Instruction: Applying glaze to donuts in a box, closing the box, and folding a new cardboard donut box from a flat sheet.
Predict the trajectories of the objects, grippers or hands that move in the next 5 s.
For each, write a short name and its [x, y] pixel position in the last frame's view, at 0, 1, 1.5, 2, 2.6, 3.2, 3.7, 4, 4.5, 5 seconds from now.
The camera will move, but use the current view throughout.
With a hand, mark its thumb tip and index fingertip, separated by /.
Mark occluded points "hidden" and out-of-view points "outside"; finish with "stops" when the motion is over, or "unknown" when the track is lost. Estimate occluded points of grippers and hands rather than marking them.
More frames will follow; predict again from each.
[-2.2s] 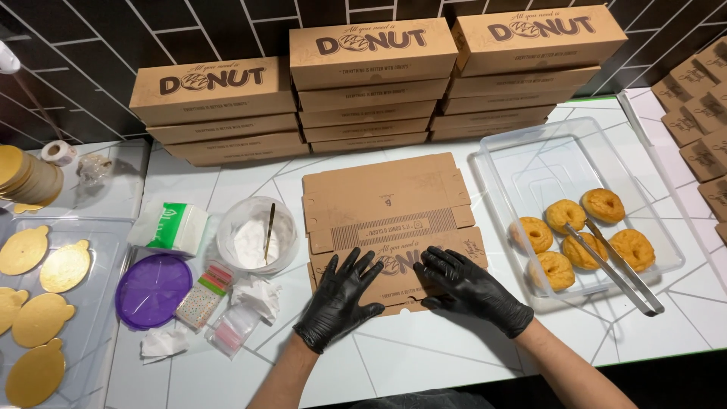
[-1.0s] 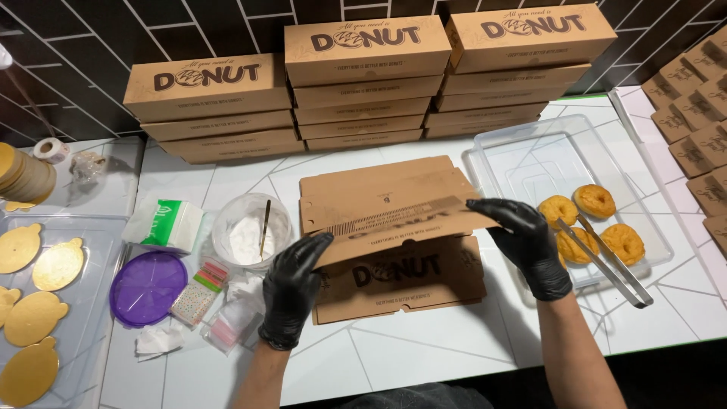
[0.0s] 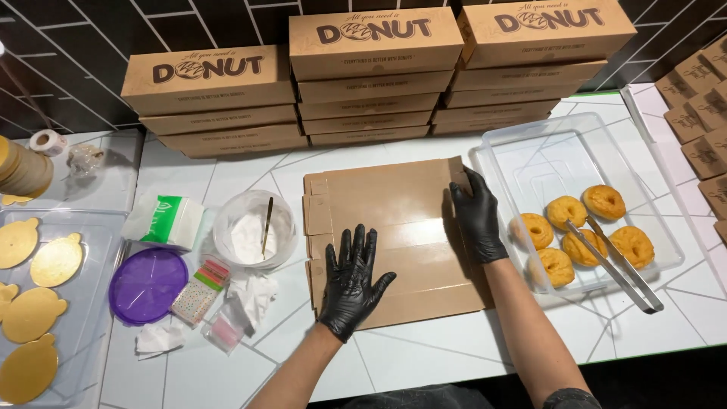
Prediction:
left hand: [392, 273]/[374, 234] [382, 189]/[367, 160] [380, 203]/[378, 178] [371, 207]/[368, 176] [371, 208]/[366, 178] [351, 205]/[325, 180] [377, 213]/[379, 182] [345, 202]/[326, 177] [374, 212]/[373, 183] [347, 203]/[320, 181]
right hand: [452, 182]/[464, 163] [381, 239]/[387, 200] [383, 237]/[384, 206] [374, 209]/[387, 175] [383, 206]/[396, 171] [412, 190]/[441, 167] [386, 211]/[381, 182] [418, 190]/[429, 163] [379, 213]/[375, 185] [424, 194]/[441, 167]

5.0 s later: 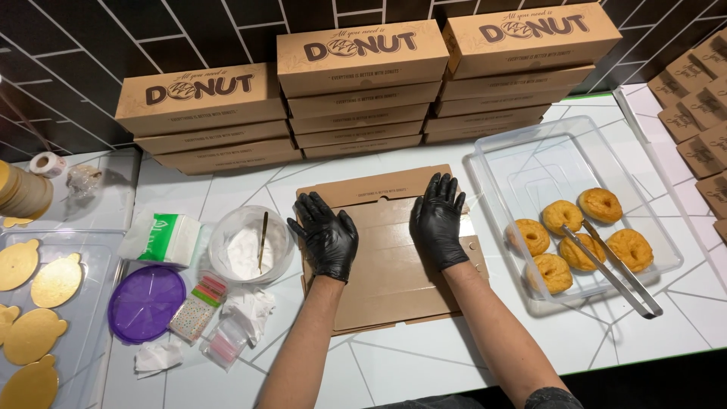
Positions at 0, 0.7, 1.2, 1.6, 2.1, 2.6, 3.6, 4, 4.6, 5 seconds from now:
left hand: [342, 215]/[314, 194] [341, 215]/[320, 190] [373, 225]/[374, 195] [340, 213]/[317, 192] [369, 225]/[369, 194] [346, 214]/[325, 189] [405, 283]/[392, 248] [400, 270]/[396, 253] [373, 246]/[367, 216] [352, 242]/[325, 216]
right hand: [418, 203]/[434, 175] [411, 201]/[428, 172] [378, 225]/[375, 196] [416, 202]/[428, 174] [377, 225]/[370, 195] [402, 208]/[420, 177] [392, 199]/[392, 184] [405, 246]/[391, 230] [378, 255]/[368, 225] [415, 230]/[433, 198]

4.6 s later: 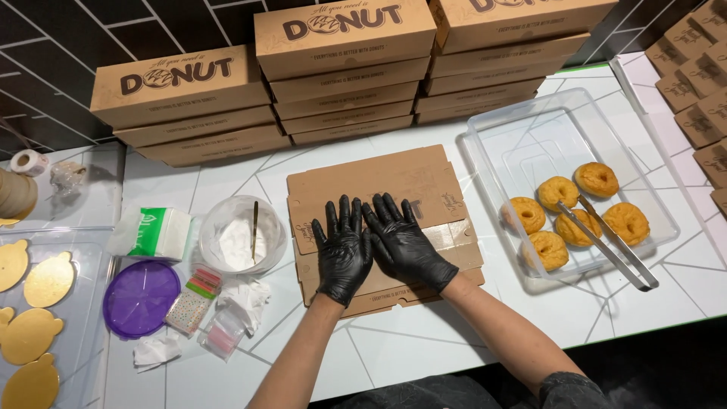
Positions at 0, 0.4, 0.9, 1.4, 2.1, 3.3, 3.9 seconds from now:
left hand: [366, 230]/[358, 201] [345, 228]/[316, 203] [366, 234]/[361, 202] [350, 226]/[333, 197] [344, 226]/[324, 199] [349, 223]/[324, 197] [350, 223]/[334, 194]
right hand: [371, 239]/[360, 209] [408, 213]/[426, 179] [373, 236]/[369, 201] [388, 218]/[408, 182] [400, 211]/[424, 177] [403, 207]/[430, 175] [393, 219]/[401, 183]

